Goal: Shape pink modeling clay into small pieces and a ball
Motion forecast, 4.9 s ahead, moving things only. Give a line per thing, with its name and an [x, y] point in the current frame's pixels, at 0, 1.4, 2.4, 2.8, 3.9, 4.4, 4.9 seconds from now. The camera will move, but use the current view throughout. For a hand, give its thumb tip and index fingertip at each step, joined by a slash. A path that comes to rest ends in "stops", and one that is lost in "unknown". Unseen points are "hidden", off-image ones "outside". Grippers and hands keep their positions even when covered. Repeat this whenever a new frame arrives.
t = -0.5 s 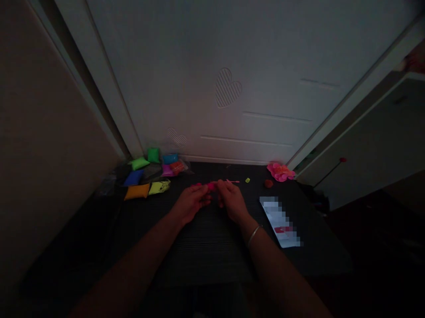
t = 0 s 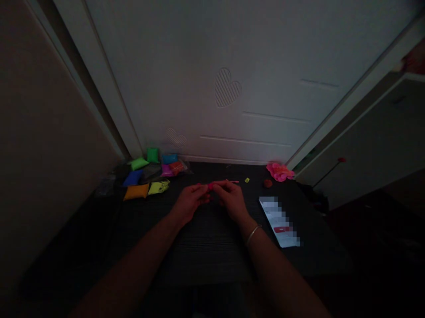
pink clay lump: [207, 189] [207, 189] [203, 189] [197, 188] [195, 189] [195, 189] [200, 190]
small pink clay piece: hidden hidden [211, 193] [205, 215] [197, 210] [195, 213] [207, 191]
left hand: [211, 188]/[212, 189] [211, 188]/[210, 190] [208, 185]/[210, 192] [196, 177]/[201, 186] [194, 177]/[198, 183] [192, 176]/[196, 181] [203, 180]/[206, 183]
right hand: [213, 186]/[212, 185] [214, 186]/[212, 189] [212, 189]/[212, 195] [206, 212]/[206, 215] [205, 202]/[204, 206] [194, 219]/[191, 210] [207, 194]/[206, 193]

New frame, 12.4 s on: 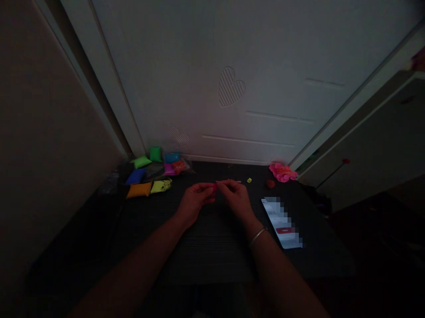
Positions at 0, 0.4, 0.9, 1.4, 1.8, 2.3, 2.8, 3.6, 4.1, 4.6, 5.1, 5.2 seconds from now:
left hand: [214, 189]/[214, 186] [211, 187]/[210, 183] [213, 187]/[211, 184] [213, 186]/[211, 184] [213, 188]/[212, 184] [214, 187]/[211, 185] [213, 187]/[211, 185] [213, 187]/[211, 184] [207, 182]/[206, 180] [210, 186]/[210, 185] stops
right hand: [218, 185]/[216, 186] [217, 188]/[215, 186] [216, 188]/[214, 187] [217, 188]/[214, 187] [217, 187]/[214, 187] [217, 187]/[215, 187] [216, 187]/[214, 184] [215, 189]/[213, 182] [220, 186]/[217, 178] [213, 192]/[213, 183] stops

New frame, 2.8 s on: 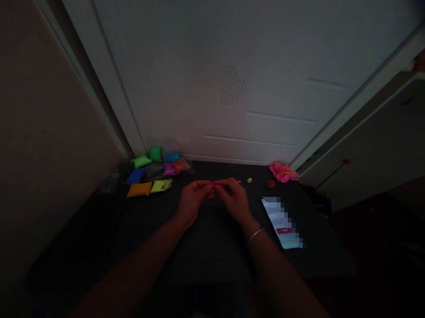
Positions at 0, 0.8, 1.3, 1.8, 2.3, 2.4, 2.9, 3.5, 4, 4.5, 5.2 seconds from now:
small pink clay piece: [213, 185] [212, 185] [208, 182] [211, 186] [212, 189] [212, 189] [222, 193] stops
left hand: [213, 186]/[212, 184] [213, 187]/[211, 184] [207, 182]/[206, 180] [211, 186]/[210, 185] [212, 187]/[211, 186] [212, 188]/[211, 185] [215, 197]/[218, 192] [213, 201]/[219, 195] [210, 197]/[216, 189] [210, 198]/[217, 190] [204, 180]/[203, 178]
right hand: [217, 187]/[214, 184] [216, 188]/[213, 182] [220, 185]/[217, 178] [213, 192]/[213, 182] [212, 192]/[213, 188] [212, 192]/[213, 188] [223, 192]/[224, 189] [228, 186]/[228, 185] [224, 198]/[224, 192] [224, 197]/[224, 196] [227, 182]/[225, 180]

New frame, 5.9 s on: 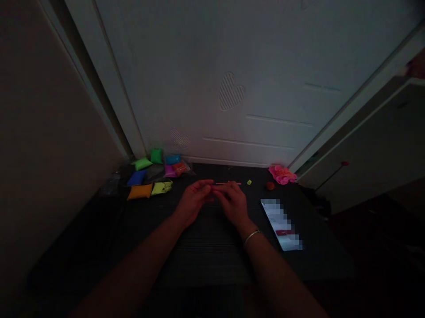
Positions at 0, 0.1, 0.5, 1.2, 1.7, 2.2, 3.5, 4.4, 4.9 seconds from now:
left hand: [212, 189]/[212, 183] [212, 189]/[212, 183] [213, 190]/[211, 182] [212, 190]/[210, 182] [213, 190]/[216, 191] stops

